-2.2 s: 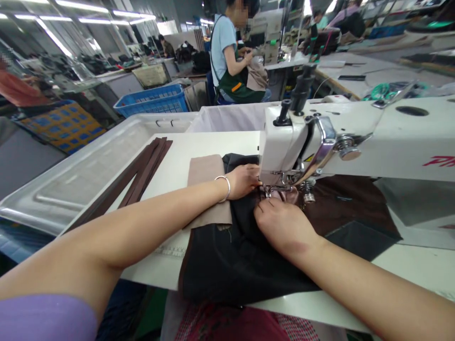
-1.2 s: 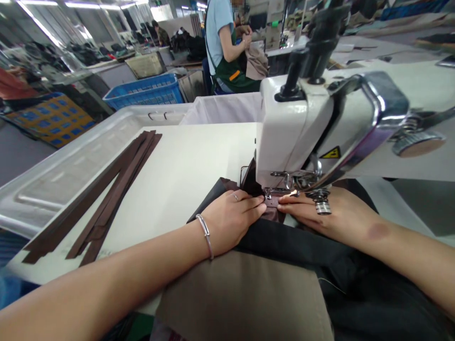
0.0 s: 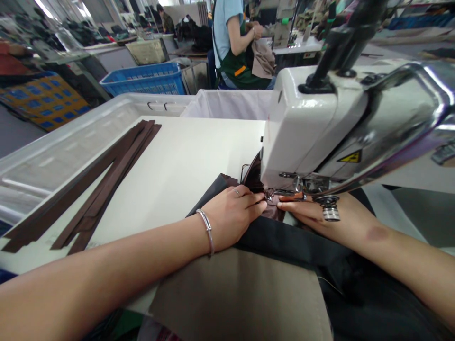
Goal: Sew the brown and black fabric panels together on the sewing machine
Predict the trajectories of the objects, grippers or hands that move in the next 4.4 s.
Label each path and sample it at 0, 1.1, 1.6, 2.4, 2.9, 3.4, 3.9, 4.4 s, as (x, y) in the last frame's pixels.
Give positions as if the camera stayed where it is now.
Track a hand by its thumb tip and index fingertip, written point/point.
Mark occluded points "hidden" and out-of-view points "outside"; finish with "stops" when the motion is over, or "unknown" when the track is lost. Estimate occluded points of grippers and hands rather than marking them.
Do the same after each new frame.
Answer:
brown and black fabric panels with tan patch: (291, 260) (289, 255) (274, 250) (270, 218) (264, 209) (262, 204) (272, 222) (282, 224)
left hand: (254, 219)/(267, 206) (255, 213)/(266, 203) (255, 199)/(263, 197) (240, 231)/(257, 223) (259, 247)/(269, 231) (262, 235)/(270, 222) (256, 269)/(281, 245) (270, 314)/(274, 313)

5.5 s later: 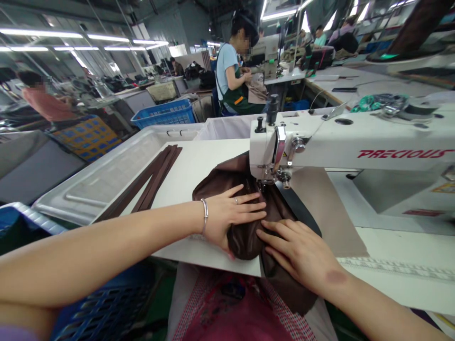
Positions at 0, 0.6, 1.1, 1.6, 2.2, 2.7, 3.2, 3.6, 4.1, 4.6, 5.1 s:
brown and black fabric panels with tan patch: (262, 218) (262, 214) (260, 210) (263, 211) (259, 219) (257, 216) (255, 199) (254, 191) (261, 192) (255, 201) (253, 203)
left hand: (233, 256)/(267, 218) (243, 249)/(259, 225) (245, 237)/(259, 224) unknown
right hand: (271, 248)/(260, 234) (272, 249)/(261, 235) (308, 283)/(271, 254) (322, 299)/(270, 263) (273, 218)/(264, 205) (275, 223)/(265, 214) (275, 218)/(266, 208) (295, 225)/(276, 207) (300, 244)/(277, 231) (285, 271)/(269, 252) (282, 284)/(268, 270)

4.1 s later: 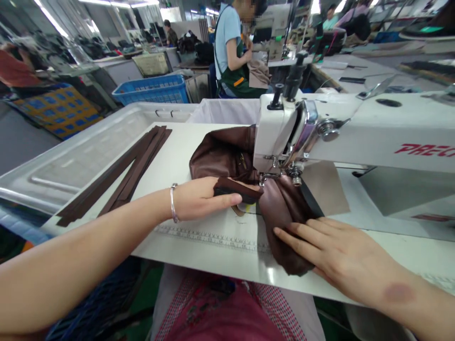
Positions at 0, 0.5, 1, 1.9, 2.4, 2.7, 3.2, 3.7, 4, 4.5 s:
brown and black fabric panels with tan patch: (263, 188) (255, 196) (252, 199) (252, 196) (252, 200) (252, 198) (253, 189) stops
left hand: (243, 204)/(260, 192) (253, 263)/(263, 243) (251, 277)/(258, 266) (252, 252)/(262, 240) (256, 266)/(267, 250) (261, 268)/(269, 250) (261, 249)/(268, 237) (249, 248)/(261, 239) (256, 251)/(260, 247) (255, 256)/(256, 253)
right hand: (303, 248)/(278, 232) (284, 276)/(267, 255) (282, 293)/(266, 276) (275, 290)/(263, 277) (280, 287)/(264, 277) (283, 277)/(264, 271) (279, 264)/(264, 260) (276, 266)/(265, 256) (276, 268)/(265, 258) (278, 267)/(268, 260)

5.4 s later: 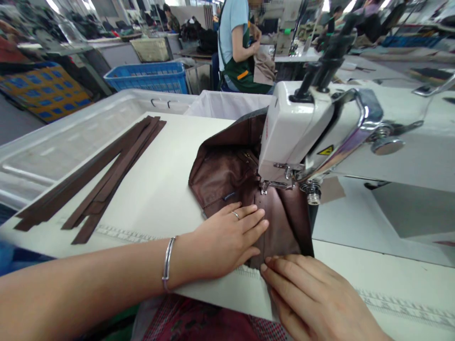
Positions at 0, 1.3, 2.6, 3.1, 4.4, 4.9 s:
brown and black fabric panels with tan patch: (252, 188) (243, 156) (183, 182) (161, 217) (139, 240) (169, 226)
short dark fabric strip: hidden hidden hidden hidden (287, 272) (261, 201)
left hand: (261, 254)/(269, 226) (253, 210)/(260, 209) (222, 239)/(221, 236) (244, 215)/(253, 199) (315, 265)/(306, 272) (255, 190)/(249, 195)
right hand: (285, 293)/(265, 276) (276, 225)/(267, 207) (254, 247)/(244, 219) (250, 243)/(247, 238) outside/(270, 314) (273, 216)/(262, 206)

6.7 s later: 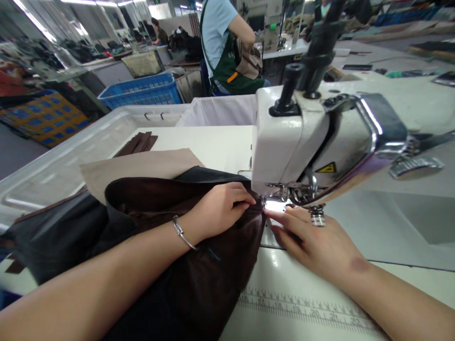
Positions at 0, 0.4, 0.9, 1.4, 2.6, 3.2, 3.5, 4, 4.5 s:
brown and black fabric panels with tan patch: (160, 242) (160, 240) (159, 242) (162, 239) (165, 231) (167, 233) (155, 247) (163, 244) (46, 227)
left hand: (249, 205)/(256, 206) (259, 210)/(259, 211) (256, 213)/(259, 212) (258, 217)/(261, 214) (257, 209)/(259, 208) (256, 212)/(261, 211) (121, 212)/(126, 209) (156, 249)/(137, 224) outside/(9, 158)
right hand: (281, 228)/(269, 214) (281, 228)/(269, 216) (281, 228)/(268, 213) (281, 227)/(269, 212) (281, 227)/(269, 210) (280, 227)/(269, 212) (281, 227)/(269, 213) (136, 229)/(157, 232) (206, 327)/outside

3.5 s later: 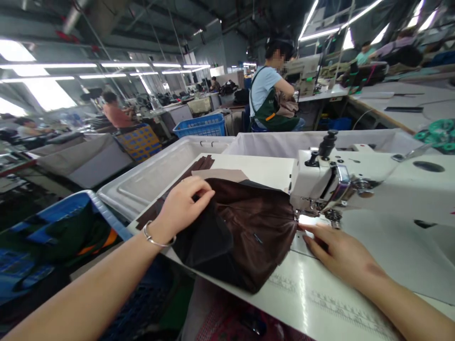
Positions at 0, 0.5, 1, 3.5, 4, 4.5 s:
brown and black fabric panels with tan patch: (224, 227) (227, 228) (211, 196) hidden hidden hidden
black fabric panels with tan patch: hidden outside outside (88, 295) (128, 267) (206, 211)
left hand: (220, 200)/(219, 199) (220, 231)/(215, 211) (187, 168)/(191, 168) (57, 292)/(53, 295) unknown
right hand: (311, 240)/(301, 228) (217, 213)/(223, 220) (268, 256)/(247, 242) unknown

